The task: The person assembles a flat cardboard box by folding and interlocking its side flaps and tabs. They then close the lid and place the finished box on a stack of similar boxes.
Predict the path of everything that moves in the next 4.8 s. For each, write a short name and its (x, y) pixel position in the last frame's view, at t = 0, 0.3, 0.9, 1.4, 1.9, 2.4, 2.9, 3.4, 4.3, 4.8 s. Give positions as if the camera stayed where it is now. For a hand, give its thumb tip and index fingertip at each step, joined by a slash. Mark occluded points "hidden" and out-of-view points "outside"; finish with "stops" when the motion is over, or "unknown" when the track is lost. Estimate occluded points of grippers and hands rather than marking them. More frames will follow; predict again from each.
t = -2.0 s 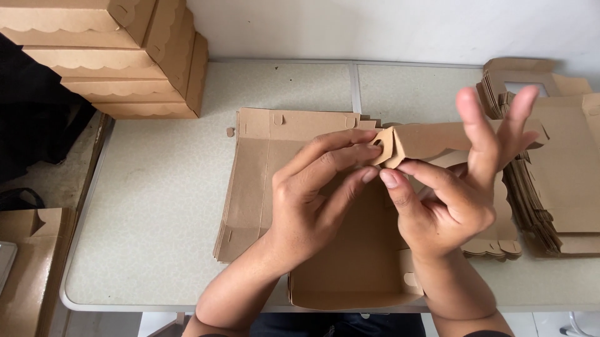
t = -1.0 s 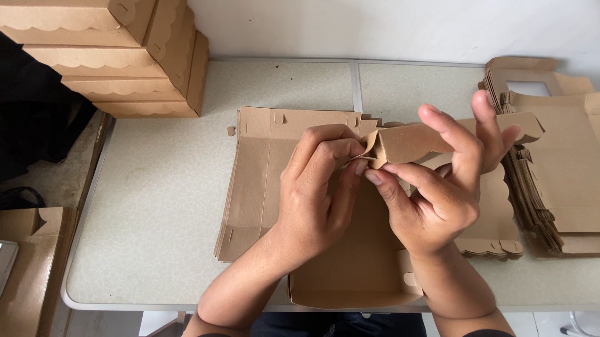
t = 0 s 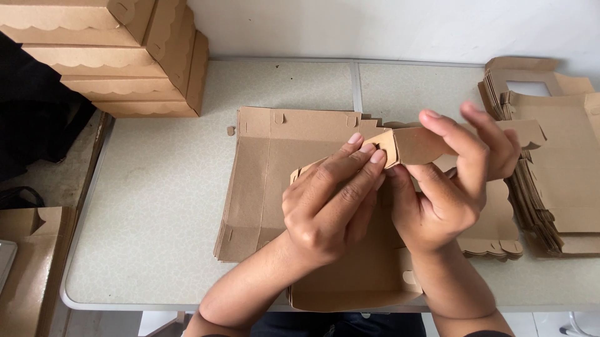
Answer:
brown cardboard box with scalloped lid: (380, 213) (375, 214) (351, 187) (341, 179) (337, 147) (338, 132) (338, 148) (337, 158) (325, 124) (316, 116)
left hand: (376, 170)/(380, 157) (370, 170)/(366, 160) (264, 116)/(272, 127) (248, 114)/(247, 129) (256, 103)/(253, 112) (274, 105)/(273, 114) (277, 112)/(285, 112) (274, 118)/(283, 100) (274, 114)/(279, 107) (257, 125)/(261, 112)
right hand: (399, 163)/(396, 173) (405, 160)/(382, 165) (414, 142)/(438, 115) (454, 117)/(472, 148) (443, 108)/(444, 109) (408, 118)/(410, 117) (386, 126)/(392, 116) (382, 128)/(373, 104) (386, 106)/(382, 81) (407, 167)/(405, 122)

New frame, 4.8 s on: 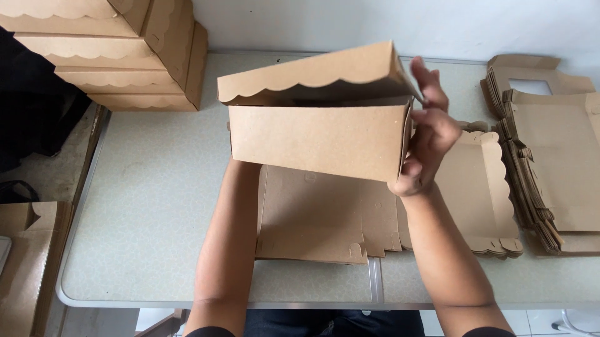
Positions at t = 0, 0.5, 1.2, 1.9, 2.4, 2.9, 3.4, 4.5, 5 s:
brown cardboard box with scalloped lid: (319, 112) (333, 105) (368, 89) (361, 101) (355, 114) (349, 125) (341, 123) (350, 112) (349, 105)
left hand: (257, 120)/(261, 107) (250, 83)/(256, 55) (260, 118)/(268, 57) (276, 108)/(291, 65) (296, 110)/(307, 88) (303, 100)/(312, 89) (290, 89)/(276, 56) (282, 108)/(288, 83) (278, 129)/(300, 114)
right hand: (415, 165)/(413, 119) (408, 154)/(427, 102) (455, 110)/(454, 67) (448, 109)/(431, 71) (450, 90)/(414, 67) (420, 92)/(417, 97) (428, 92)/(419, 84) (427, 102)/(411, 78) (437, 89)/(412, 86)

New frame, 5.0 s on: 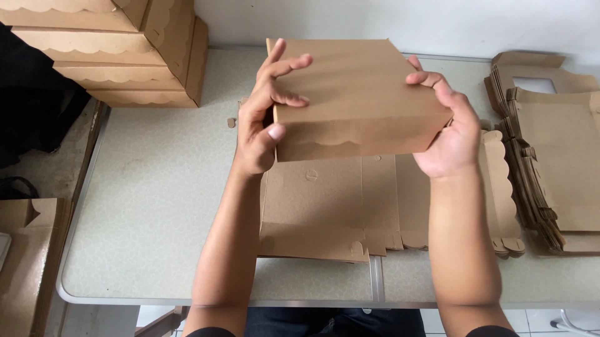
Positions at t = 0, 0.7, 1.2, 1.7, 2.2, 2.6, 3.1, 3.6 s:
brown cardboard box with scalloped lid: (354, 101) (329, 131) (325, 110) (335, 57) outside outside outside outside
left hand: (283, 126)/(305, 110) (261, 88)/(263, 55) (227, 69)/(240, 49) (317, 159)/(315, 149) (313, 162)/(308, 166) (310, 163)/(301, 173) (308, 167)/(299, 174) (305, 171)/(299, 175)
right hand: (443, 85)/(418, 82) (386, 150)/(385, 83) (406, 135)/(389, 84) (412, 106)/(413, 55) (225, 26)/outside outside outside (76, 11)/outside

